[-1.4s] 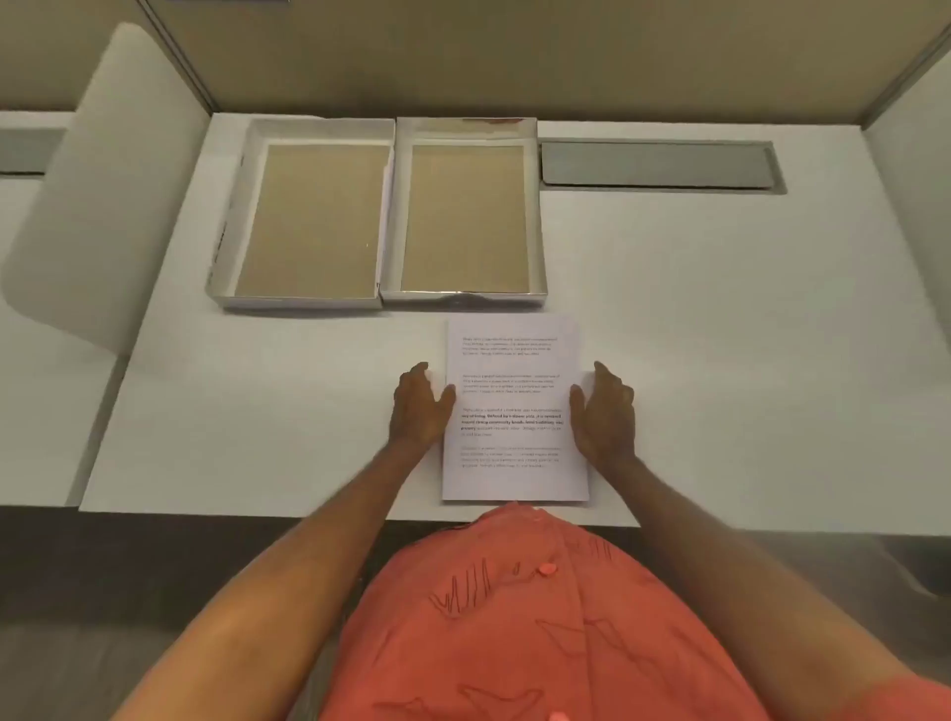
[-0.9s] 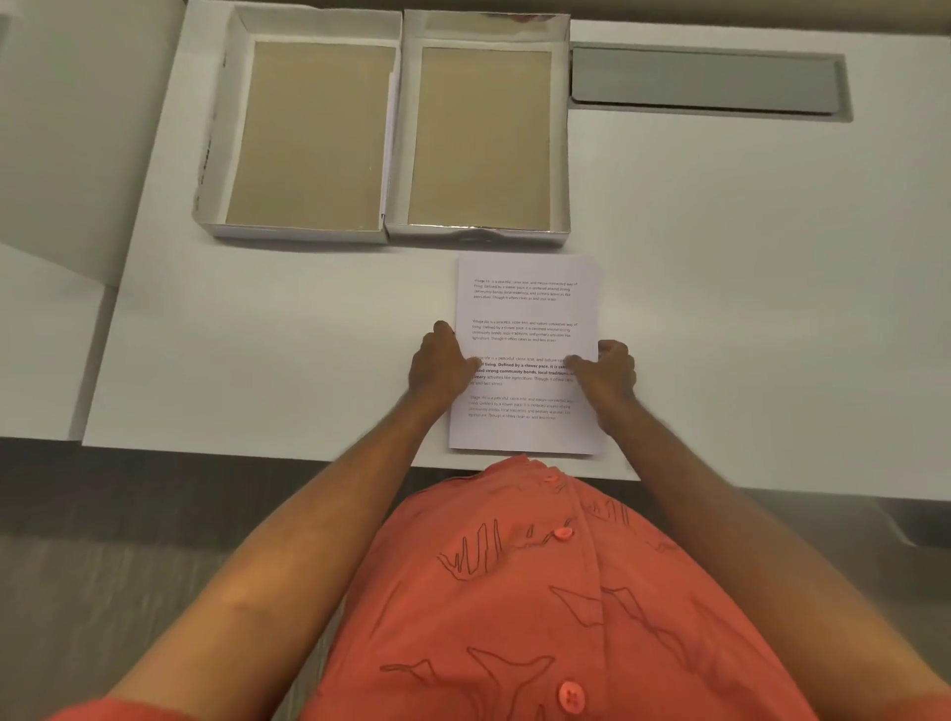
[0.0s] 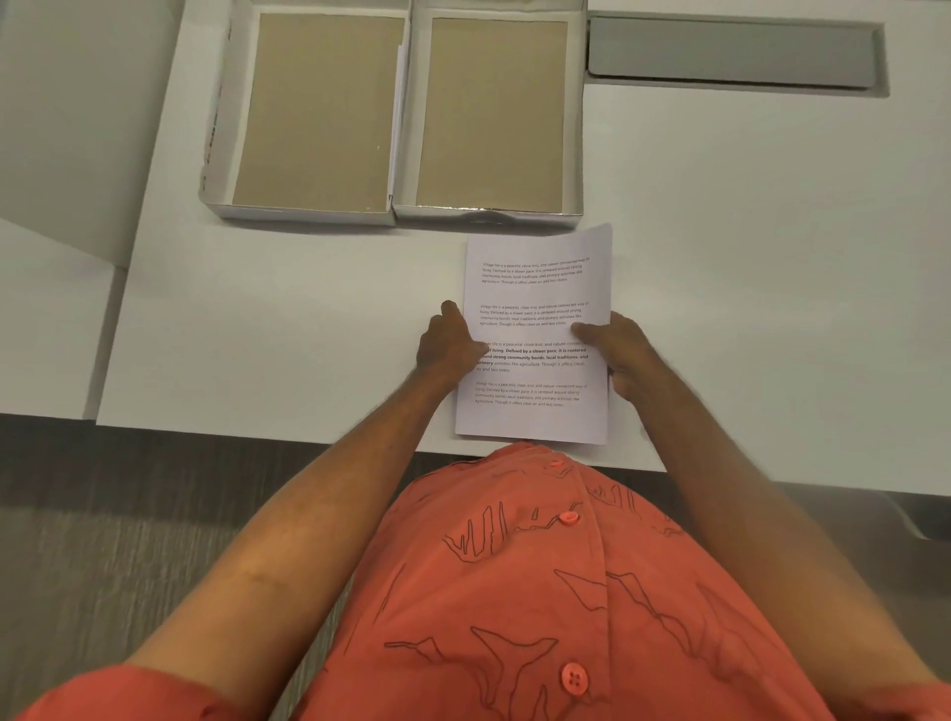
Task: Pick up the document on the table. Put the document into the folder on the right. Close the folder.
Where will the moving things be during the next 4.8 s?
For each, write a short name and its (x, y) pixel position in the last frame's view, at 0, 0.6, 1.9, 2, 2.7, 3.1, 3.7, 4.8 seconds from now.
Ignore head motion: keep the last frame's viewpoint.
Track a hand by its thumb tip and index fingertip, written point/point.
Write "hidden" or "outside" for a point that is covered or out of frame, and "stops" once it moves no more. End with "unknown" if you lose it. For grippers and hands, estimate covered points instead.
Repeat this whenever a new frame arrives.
stack of printed white paper: (535, 336) (535, 327) (544, 234) (530, 158) (495, 106) (491, 110) stops
left hand: (485, 348)/(455, 324) (498, 346)/(450, 309) (469, 265)/(477, 237) (458, 205)/(461, 170) (442, 131)/(435, 124) (444, 146)/(429, 101) (424, 144)/(405, 108) (314, 196)/(237, 167)
right hand: (574, 334)/(572, 320) (584, 326)/(584, 304) (589, 265)/(587, 230) (583, 210)/(590, 166) (548, 142)/(555, 129) (541, 134)/(556, 111) (488, 146)/(499, 109) (392, 223)/(377, 193)

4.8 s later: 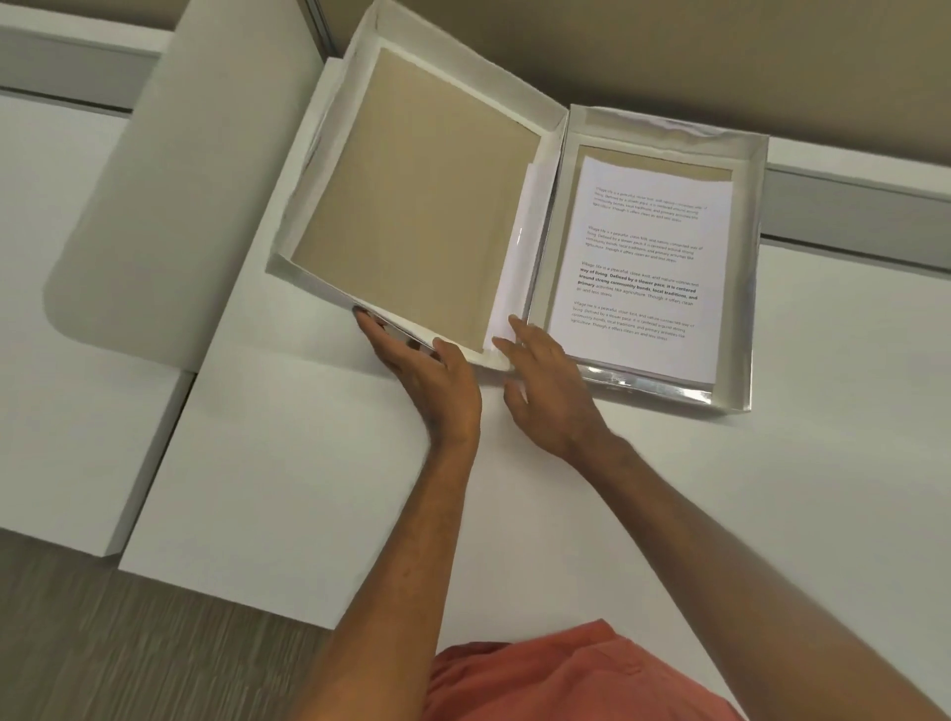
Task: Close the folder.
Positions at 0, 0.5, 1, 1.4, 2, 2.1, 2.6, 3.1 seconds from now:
white box folder with floral trim: (542, 238) (657, 219) (645, 245) (653, 246) (650, 254) stops
left hand: (436, 349)/(357, 313) (569, 357)/(553, 290) (587, 384)/(588, 330) (565, 374)/(538, 306) (555, 375)/(537, 313) (553, 376)/(536, 316) (550, 376)/(537, 313) (565, 384)/(544, 315)
right hand: (516, 384)/(502, 344) (732, 318)/(722, 295) (775, 361)/(778, 345) (778, 357)/(781, 332) (766, 375)/(754, 353) (760, 377)/(746, 354) (746, 380)/(722, 366) (757, 378)/(765, 360)

